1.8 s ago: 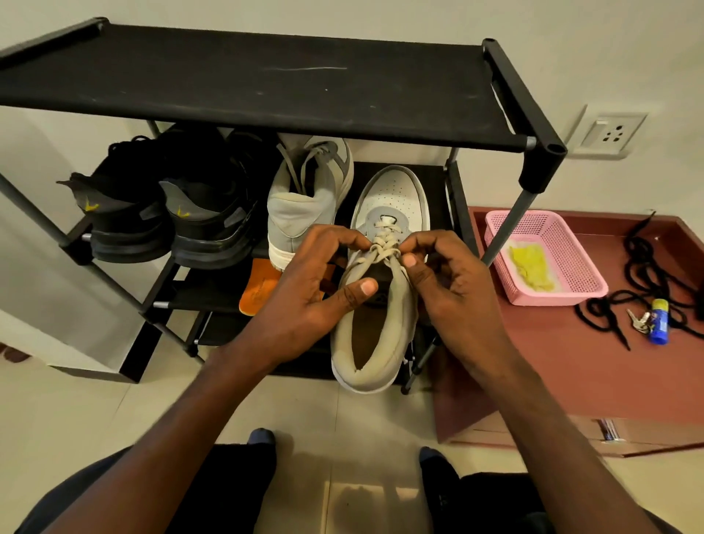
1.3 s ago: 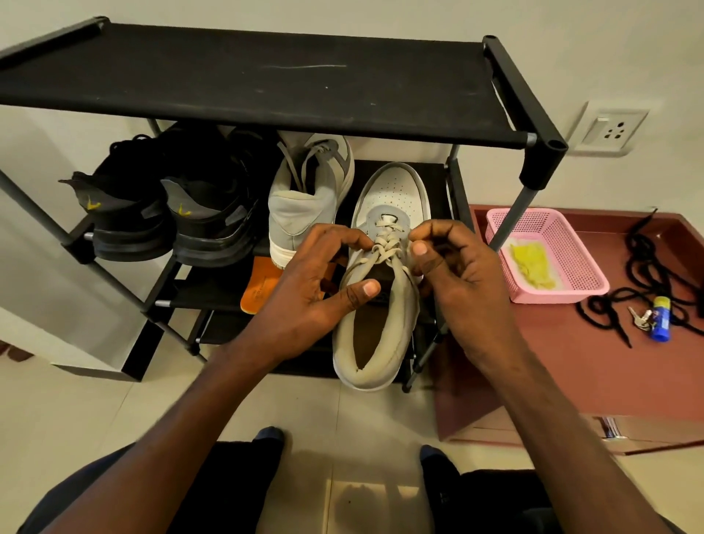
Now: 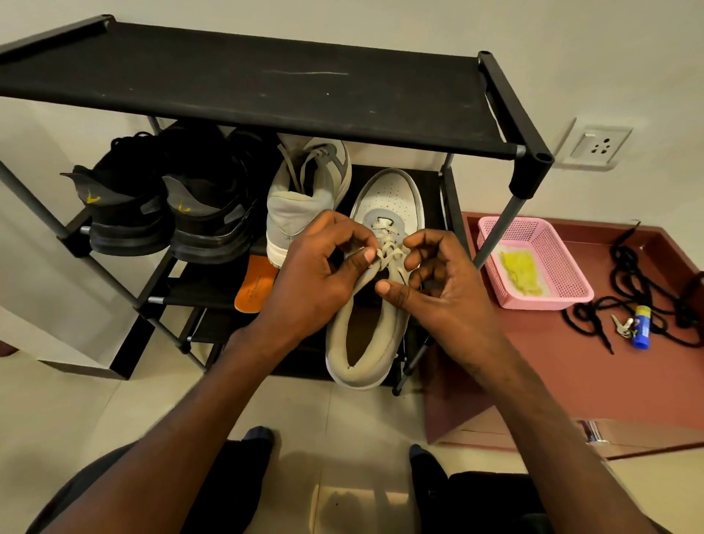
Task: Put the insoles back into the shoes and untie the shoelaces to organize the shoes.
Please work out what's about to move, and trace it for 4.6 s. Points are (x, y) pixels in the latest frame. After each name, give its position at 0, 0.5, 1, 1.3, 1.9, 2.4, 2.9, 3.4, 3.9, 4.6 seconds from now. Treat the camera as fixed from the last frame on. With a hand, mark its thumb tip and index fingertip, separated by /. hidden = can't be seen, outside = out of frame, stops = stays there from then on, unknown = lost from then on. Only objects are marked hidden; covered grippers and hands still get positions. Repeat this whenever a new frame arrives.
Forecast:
left hand: (370, 252)/(375, 245) (359, 248)/(365, 238) (359, 267)/(355, 254) (360, 259)/(355, 247) (363, 256)/(354, 251) (335, 247)/(342, 243) (321, 241)/(328, 245) (358, 250)/(358, 243) (358, 248)/(351, 247) (369, 261)/(355, 257)
right hand: (381, 285)/(406, 242) (381, 281)/(403, 242) (384, 273)/(403, 244) (405, 263)/(402, 253) (382, 281)/(406, 250) (385, 274)/(409, 247) (389, 265)/(410, 246) (409, 253)/(405, 246) (386, 265)/(404, 242) (391, 264)/(407, 256)

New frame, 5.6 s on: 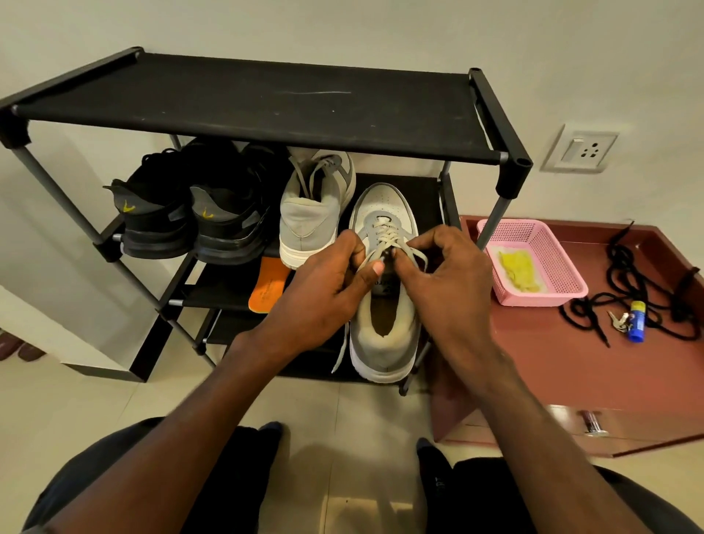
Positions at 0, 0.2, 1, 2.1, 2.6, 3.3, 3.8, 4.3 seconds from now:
grey and white laced sneaker: (384, 282) (385, 281) (379, 284) (386, 282) (378, 278) (421, 295) (405, 293) (416, 291)
left hand: (383, 262)/(364, 267) (377, 255)/(359, 263) (359, 225)/(342, 230) (322, 210)/(307, 222) (392, 143)/(391, 162) (414, 211)/(433, 210) (421, 201)/(433, 228) (422, 195)/(431, 220)
right hand: (396, 250)/(409, 246) (408, 263)/(412, 248) (452, 231)/(437, 230) (495, 233)/(492, 253) (436, 180)/(415, 194) (438, 181)/(424, 186) outside outside

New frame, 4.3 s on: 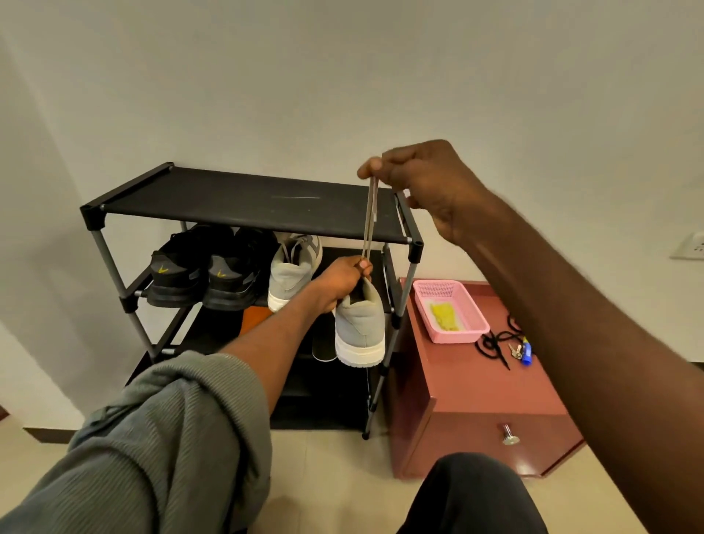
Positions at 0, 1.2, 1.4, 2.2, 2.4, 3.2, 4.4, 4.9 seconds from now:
grey and white laced sneaker: (360, 316) (361, 311) (356, 314) (350, 305) (349, 304) (342, 282) (338, 274) (338, 274)
left hand: (364, 262)/(369, 277) (358, 261)/(365, 268) (343, 285)/(355, 280) (354, 306)/(360, 281) (350, 307)/(348, 304) (297, 296)/(293, 261) (362, 381)/(361, 365) (384, 377)/(395, 348)
right hand: (373, 165)/(366, 172) (351, 326)/(379, 286) (346, 324)/(388, 273) (345, 317)/(373, 281) (341, 322)/(366, 290) (327, 299)/(343, 275) (381, 385)/(375, 380) (410, 392)/(403, 384)

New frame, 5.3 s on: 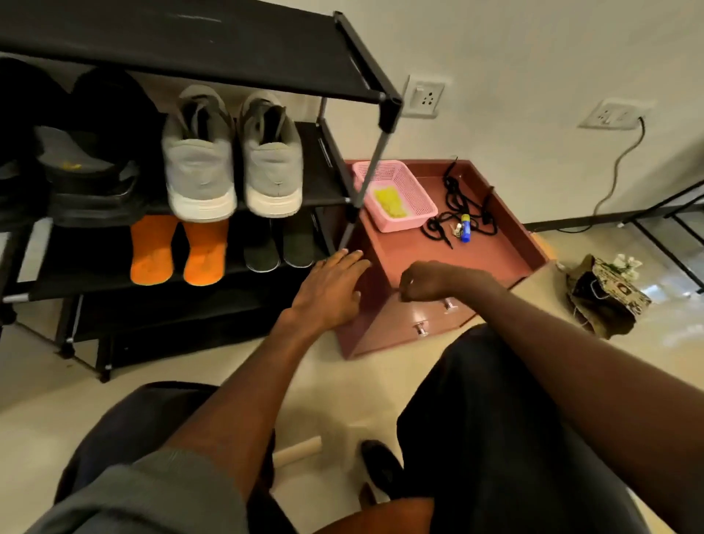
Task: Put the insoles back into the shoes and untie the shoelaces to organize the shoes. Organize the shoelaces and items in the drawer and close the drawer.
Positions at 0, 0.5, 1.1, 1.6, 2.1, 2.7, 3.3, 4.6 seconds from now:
reddish-brown drawer: (451, 305) (451, 305) (450, 301) (465, 324) (463, 330) (456, 350) stops
left hand: (358, 292)/(368, 255) (452, 311)/(451, 277) (448, 335)/(449, 280) (467, 329)/(448, 282) (472, 403)/(464, 349) (458, 312)/(454, 276) (429, 286)/(420, 256) (445, 206)/(456, 214)
right hand: (404, 294)/(408, 294) (461, 332)/(454, 304) (459, 333)/(453, 305) (496, 362)/(487, 340) (502, 388)/(497, 341) (509, 324)/(499, 306) (452, 240)/(455, 241) (437, 245)/(436, 246)

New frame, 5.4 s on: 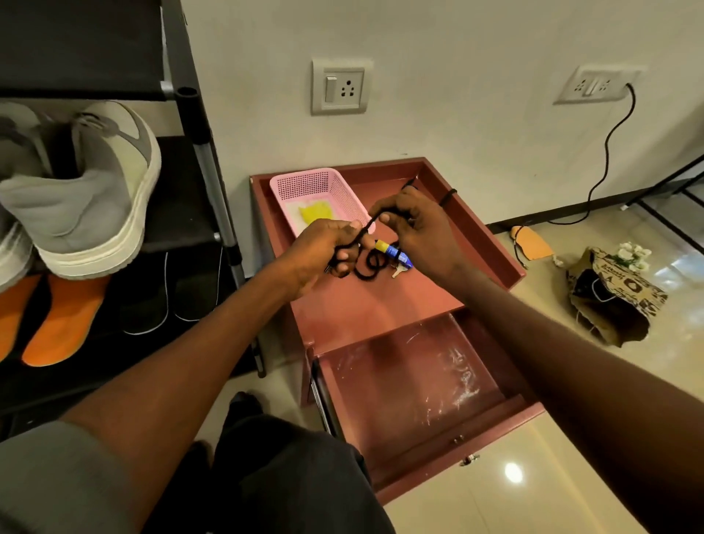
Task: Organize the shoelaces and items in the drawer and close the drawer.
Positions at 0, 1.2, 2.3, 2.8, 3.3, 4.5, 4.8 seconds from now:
black shoelace: (364, 244) (351, 241) (338, 229) (325, 211) (344, 217) (373, 320) (377, 392)
left hand: (356, 224)/(371, 247) (318, 189)/(326, 192) (333, 215)/(343, 229) (303, 176)/(330, 188) (343, 177)/(347, 209) (379, 285)/(379, 308) (363, 326)/(363, 323)
right hand: (388, 220)/(374, 217) (369, 256)/(370, 272) (355, 213)/(353, 237) (342, 240)/(336, 265) (366, 214)/(360, 237) (387, 313)/(388, 304) (381, 379)/(382, 379)

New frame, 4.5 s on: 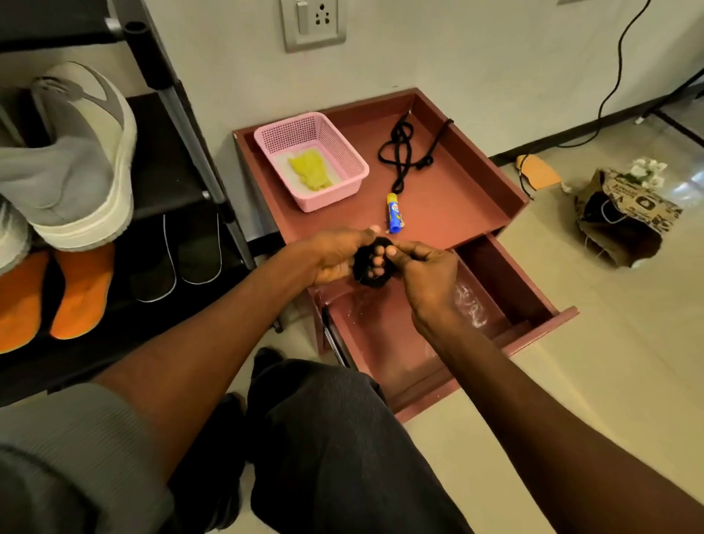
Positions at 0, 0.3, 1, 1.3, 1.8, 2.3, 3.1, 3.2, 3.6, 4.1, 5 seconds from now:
black shoelace: (374, 262) (386, 332) (384, 347) stops
black shoelace: (405, 151) (405, 151) (405, 151) (405, 151) (401, 153) (419, 149) (422, 204) (412, 176) (356, 199) (380, 181) (352, 174)
left hand: (377, 227)/(379, 250) (367, 270)/(366, 268) (365, 247)/(368, 240) (366, 237)/(367, 216) (360, 240)/(364, 222) (392, 147)/(396, 105) (420, 143)/(396, 190) (392, 141)/(379, 174) (352, 144)/(375, 150) (377, 149)/(383, 196) (344, 126)/(387, 144)
right hand: (388, 254)/(389, 246) (390, 320)/(391, 320) (425, 296)/(416, 298) (430, 201)/(417, 200) (396, 180)/(409, 183) (440, 126)/(438, 115) (409, 195)/(398, 210) (412, 199)/(403, 223) (364, 260)/(372, 282) (402, 181)/(397, 208) (369, 246)/(373, 273)

